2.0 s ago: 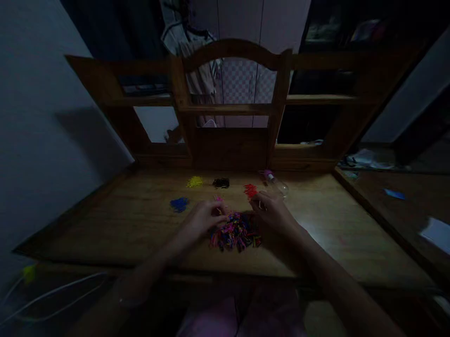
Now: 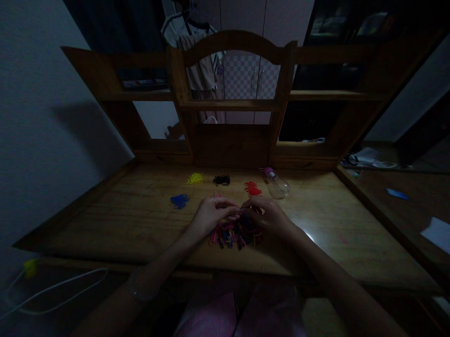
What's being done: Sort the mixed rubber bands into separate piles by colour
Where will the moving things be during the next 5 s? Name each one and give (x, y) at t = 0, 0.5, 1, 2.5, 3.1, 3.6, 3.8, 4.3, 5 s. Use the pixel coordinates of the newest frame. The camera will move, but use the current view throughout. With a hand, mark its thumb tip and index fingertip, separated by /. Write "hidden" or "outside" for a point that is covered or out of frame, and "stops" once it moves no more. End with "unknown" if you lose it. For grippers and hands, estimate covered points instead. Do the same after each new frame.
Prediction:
blue rubber band: (240, 211) (246, 202) (185, 198) hidden hidden hidden hidden hidden hidden
yellow rubber band: hidden hidden hidden hidden hidden (199, 231) (196, 227) (190, 183) hidden
left hand: (239, 208)/(239, 209) (204, 222)/(205, 221) (196, 228)/(198, 226) (196, 230)/(199, 228) (197, 229)/(198, 226) (197, 228)/(199, 230) (192, 223)/(198, 223) (193, 184)/(195, 186) (206, 231)/(207, 226)
right hand: (246, 211)/(243, 212) (250, 203)/(246, 204) (189, 200)/(189, 199) (248, 218)/(247, 218) (215, 201)/(214, 202) (201, 184)/(201, 186) (234, 178)/(234, 181) (254, 188)/(253, 189) (252, 193)/(250, 196)

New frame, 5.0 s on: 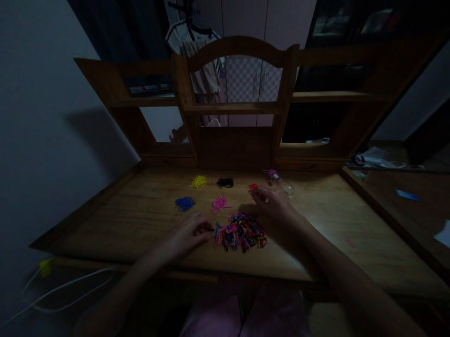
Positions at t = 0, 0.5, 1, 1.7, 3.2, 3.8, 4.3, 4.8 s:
small bunch of black rubber bands: hidden hidden hidden hidden (233, 210) (234, 210) (232, 212) (215, 177)
left hand: (210, 233)/(212, 228) (225, 245)/(228, 249) unknown

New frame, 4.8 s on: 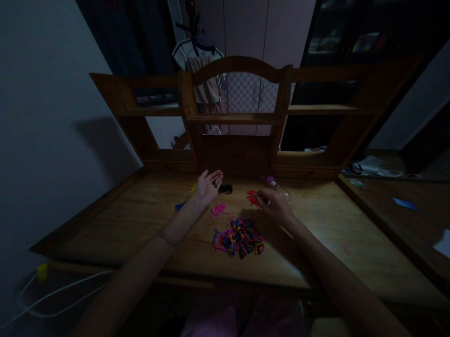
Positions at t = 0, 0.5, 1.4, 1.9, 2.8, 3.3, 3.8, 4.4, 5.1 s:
pink rubber band: hidden hidden hidden hidden (221, 234) (217, 235) (218, 236) (219, 241) (206, 231)
left hand: (210, 172)/(221, 172) (205, 159)/(222, 165) (217, 251)/(220, 237) (219, 244)/(224, 234) (215, 236)/(219, 236) (214, 235)/(216, 238) (216, 236)/(218, 240) (219, 240)/(221, 242) (202, 227)/(208, 232)
right hand: (257, 197)/(257, 201) (259, 196)/(259, 200) (245, 219)/(241, 215) (239, 226)/(236, 221) (239, 224)/(234, 218) (237, 224)/(234, 221) (238, 220)/(236, 220) (239, 215)/(238, 218) (219, 227)/(215, 227)

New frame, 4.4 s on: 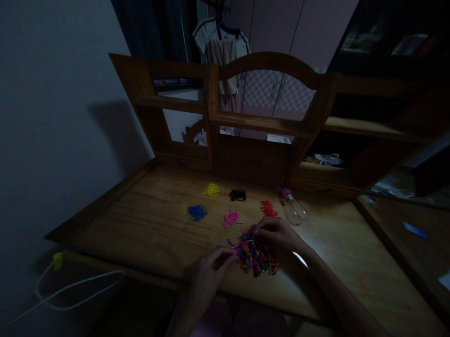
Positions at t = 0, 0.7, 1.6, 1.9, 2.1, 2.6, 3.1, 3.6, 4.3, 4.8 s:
pink rubber band: (236, 256) (224, 245) (221, 235) (228, 220) hidden hidden hidden hidden hidden hidden
blue rubber band: (256, 231) hidden hidden (256, 219) (258, 217) (214, 206) hidden hidden hidden hidden
left hand: (235, 255)/(236, 257) (220, 241)/(224, 245) (217, 235)/(220, 234) (228, 226)/(227, 219) (218, 231)/(217, 221) (212, 237)/(219, 236) (215, 239)/(222, 240) (226, 239)/(232, 238) (244, 233)/(245, 231) (234, 222)/(237, 219)
right hand: (257, 233)/(255, 234) (234, 241)/(231, 239) (244, 230)/(243, 227) (257, 221)/(256, 222) (258, 218)/(258, 218) (216, 208)/(215, 207) (234, 201)/(233, 202) (260, 231)/(255, 231) (264, 241)/(259, 238) (264, 240)/(261, 240)

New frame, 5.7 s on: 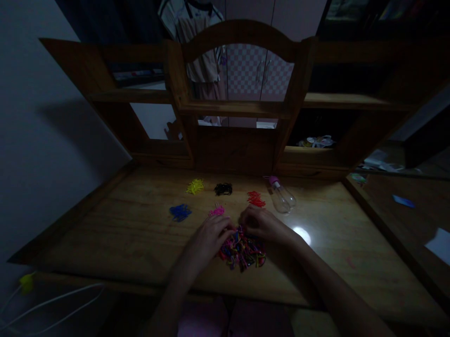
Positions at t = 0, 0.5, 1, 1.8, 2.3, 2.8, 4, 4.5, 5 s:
red rubber band: hidden hidden (239, 232) (242, 231) (259, 204) (262, 198) hidden hidden hidden
left hand: (234, 231)/(236, 231) (236, 239)/(238, 236) (237, 236)/(237, 235) (236, 233)/(240, 228) (229, 229)/(233, 228) (210, 219)/(213, 217) (198, 237)/(204, 237) stops
right hand: (247, 229)/(244, 226) (248, 228)/(246, 225) (246, 233)/(240, 231) (249, 232)/(246, 232) (259, 204)/(258, 206) (266, 200)/(260, 200) (198, 207)/(192, 207) (222, 214)/(217, 216) (238, 228)/(235, 223)

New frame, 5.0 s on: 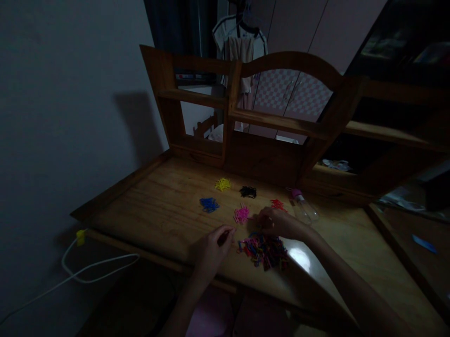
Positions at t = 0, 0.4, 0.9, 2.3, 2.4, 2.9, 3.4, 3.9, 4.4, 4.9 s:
right hand: (264, 230)/(262, 225) (267, 230)/(263, 231) (249, 200)/(248, 202) (264, 228)/(260, 226) (263, 225)/(259, 223) (258, 230)/(256, 230) (258, 233)/(254, 230) (265, 227)/(263, 223) (269, 231)/(262, 230) (265, 235)/(254, 233)

